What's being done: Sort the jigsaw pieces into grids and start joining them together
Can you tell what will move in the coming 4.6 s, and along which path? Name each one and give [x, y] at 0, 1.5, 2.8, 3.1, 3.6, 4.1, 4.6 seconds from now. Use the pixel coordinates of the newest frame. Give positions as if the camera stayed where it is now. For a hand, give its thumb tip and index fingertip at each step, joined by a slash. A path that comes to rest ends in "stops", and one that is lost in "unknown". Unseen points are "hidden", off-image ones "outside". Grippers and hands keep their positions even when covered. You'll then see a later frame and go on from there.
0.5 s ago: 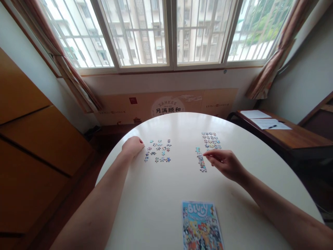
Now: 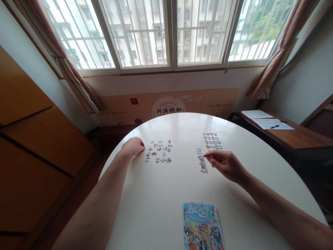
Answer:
small blue jigsaw piece: hidden [143, 148] [197, 169] [169, 140] [157, 151] [161, 153] [161, 153]
left hand: [142, 151]/[144, 149] [145, 149]/[144, 148] [197, 170]/[194, 167] [168, 140]/[167, 138] [156, 152]/[157, 151] [159, 136]/[156, 139] [139, 134]/[144, 136]
right hand: [208, 159]/[204, 158] [208, 157]/[204, 157] [204, 173]/[203, 173] [205, 167]/[202, 167] [205, 167]/[202, 169] [209, 163]/[205, 162] [211, 159]/[207, 159]

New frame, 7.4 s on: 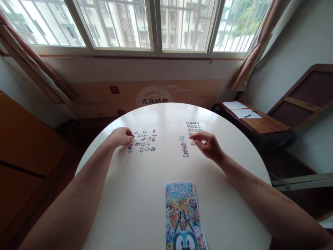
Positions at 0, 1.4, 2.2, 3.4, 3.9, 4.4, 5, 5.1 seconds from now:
small pinkish jigsaw piece: [133, 141] [185, 156] [187, 156] stops
left hand: [134, 139]/[131, 138] [185, 157]/[187, 157] [186, 159]/[188, 159] [186, 158]/[183, 160] [184, 161]/[178, 164] [176, 155]/[175, 161] [138, 120]/[132, 131] [129, 115]/[124, 127]
right hand: [195, 139]/[190, 139] [191, 153]/[187, 156] [189, 155]/[189, 156] [191, 158]/[191, 158] [189, 155]/[194, 157] [197, 149]/[205, 150] [197, 142]/[208, 147] [197, 142]/[208, 147]

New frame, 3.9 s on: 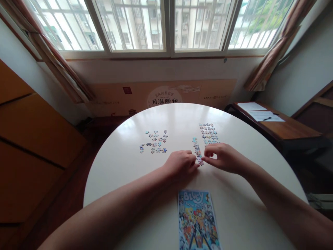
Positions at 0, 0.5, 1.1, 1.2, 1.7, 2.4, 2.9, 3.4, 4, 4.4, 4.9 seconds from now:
small dark multicolored jigsaw piece: [165, 131] [165, 131] [165, 131] [165, 131] [165, 131] [165, 131] [165, 131] [165, 131] [172, 140] [178, 147] [186, 157]
left hand: [198, 163]/[191, 166] [189, 156]/[187, 163] [151, 117]/[145, 128] [142, 112]/[137, 125] [145, 130]/[140, 139] [140, 133]/[139, 138] [143, 135]/[142, 138] [155, 130]/[156, 132] [172, 137]/[173, 137] [185, 155]/[187, 156] [184, 159]/[182, 158]
right hand: [203, 157]/[209, 160] [212, 151]/[224, 154] [213, 144]/[227, 150] [213, 143]/[227, 150] [211, 144]/[226, 151] [206, 147]/[221, 154] [206, 147]/[221, 153] [206, 147]/[221, 152] [208, 143]/[223, 150] [208, 142]/[223, 149] [205, 150]/[200, 148]

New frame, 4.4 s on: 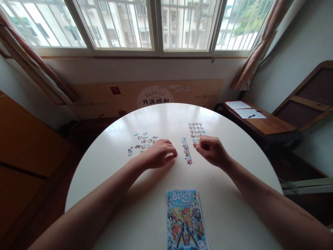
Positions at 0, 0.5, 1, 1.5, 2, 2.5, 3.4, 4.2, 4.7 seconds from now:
small dark multicolored jigsaw piece: [168, 150] [176, 160] [180, 162] [190, 164] stops
left hand: [174, 157]/[176, 159] [174, 162]/[172, 161] [178, 163]/[179, 163] [188, 166]/[190, 165] [192, 166]/[193, 166] [186, 156]/[184, 158] [190, 166]/[193, 168] [190, 167]/[193, 167] [183, 154]/[182, 155]
right hand: [196, 144]/[209, 151] [193, 152]/[189, 150] [193, 157]/[190, 158] [193, 158]/[190, 159] [193, 158]/[190, 159] [193, 162]/[190, 161] [194, 163]/[191, 163] stops

